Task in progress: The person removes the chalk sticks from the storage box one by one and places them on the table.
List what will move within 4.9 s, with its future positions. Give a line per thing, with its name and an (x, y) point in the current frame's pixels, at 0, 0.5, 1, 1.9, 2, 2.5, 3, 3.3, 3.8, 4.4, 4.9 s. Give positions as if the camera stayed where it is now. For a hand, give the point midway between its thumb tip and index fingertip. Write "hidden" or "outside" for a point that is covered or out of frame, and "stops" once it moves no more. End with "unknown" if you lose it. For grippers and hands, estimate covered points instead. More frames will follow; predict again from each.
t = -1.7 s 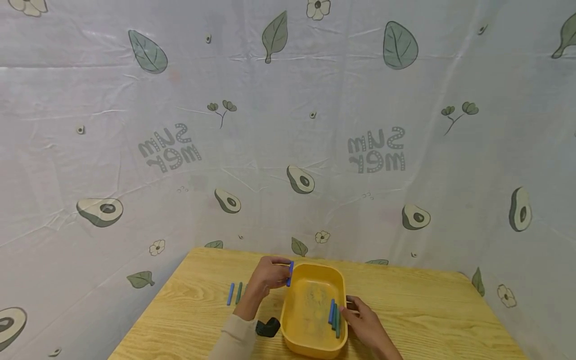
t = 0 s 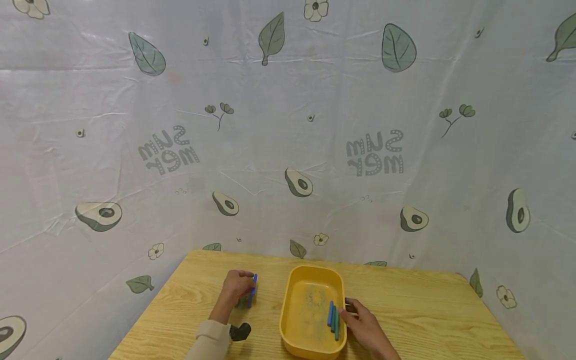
dark blue chalk stick: (255, 284) (256, 292) (259, 294) stops
left hand: (259, 280) (259, 283) (260, 286) (265, 281) (267, 280) (282, 269) (305, 272) (319, 277) (332, 293) (337, 309) (338, 312)

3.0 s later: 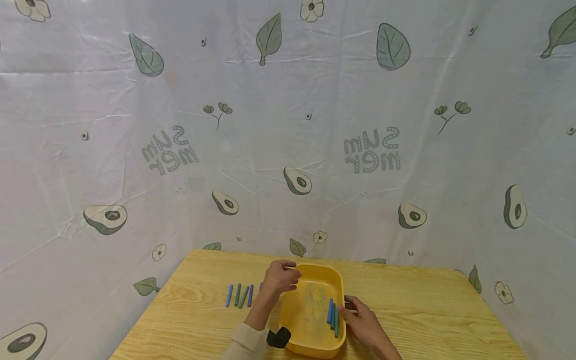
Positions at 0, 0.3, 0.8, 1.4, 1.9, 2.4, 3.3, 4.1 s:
light blue chalk stick: (330, 311) (330, 311) (330, 311) (330, 311) (330, 311) (330, 311) (326, 300) (305, 283)
left hand: (305, 269) (318, 274) (331, 290) (336, 306) (337, 308) (337, 309) (333, 297) (312, 278)

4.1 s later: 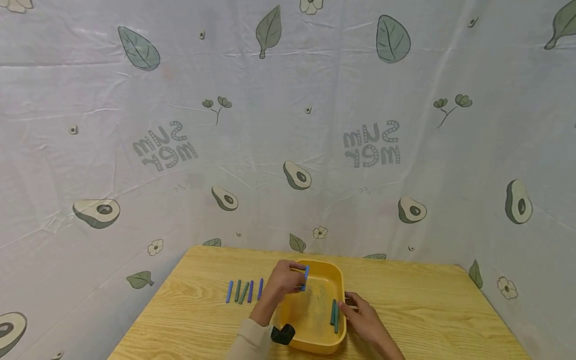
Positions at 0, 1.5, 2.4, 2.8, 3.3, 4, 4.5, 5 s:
light blue chalk stick: (305, 279) (262, 280) (257, 285) stops
left hand: (312, 274) (266, 276) (262, 280) (262, 280) (262, 279) (287, 272) (311, 277) (331, 289)

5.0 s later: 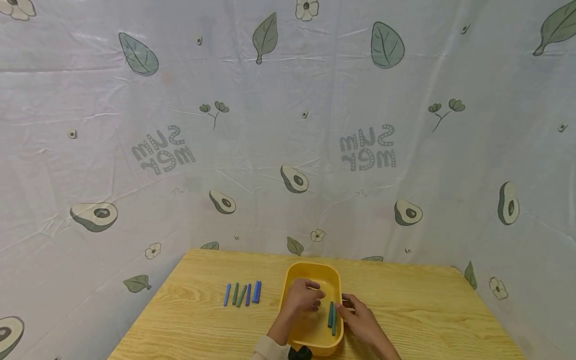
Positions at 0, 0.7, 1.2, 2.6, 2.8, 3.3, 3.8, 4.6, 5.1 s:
teal chalk stick: (330, 314) (330, 314) hidden (330, 315) (330, 316) (328, 317) (322, 305) (296, 284) (277, 280)
left hand: (328, 291) (335, 304) unknown

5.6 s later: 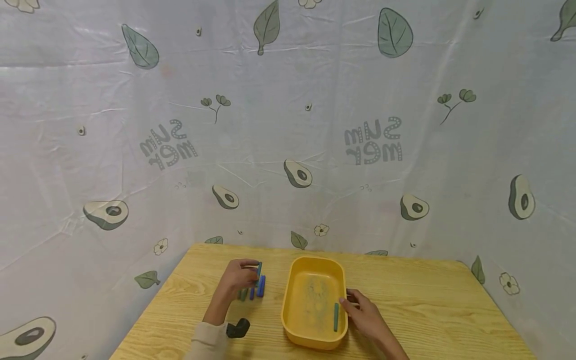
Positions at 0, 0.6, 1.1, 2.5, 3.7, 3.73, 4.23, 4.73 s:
teal chalk stick: (258, 274) (234, 280) (227, 287) hidden (226, 290) stops
left hand: (264, 270) (240, 277) (232, 282) (257, 275) (314, 280) (315, 281) (328, 290) (339, 300)

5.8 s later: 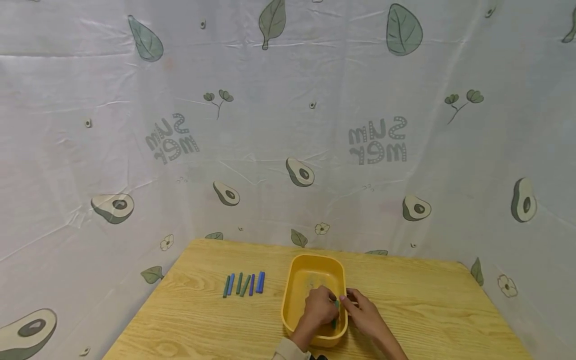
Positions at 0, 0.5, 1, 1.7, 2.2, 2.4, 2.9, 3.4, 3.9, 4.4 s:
green chalk stick: (336, 313) (336, 312) (337, 311) (332, 305) (318, 288) (307, 283) (281, 273) (260, 271) (240, 274) (227, 279)
left hand: (342, 307) (343, 306) (344, 306) (340, 299) (325, 284) (314, 277) (287, 268) (265, 267) (245, 269) (232, 274)

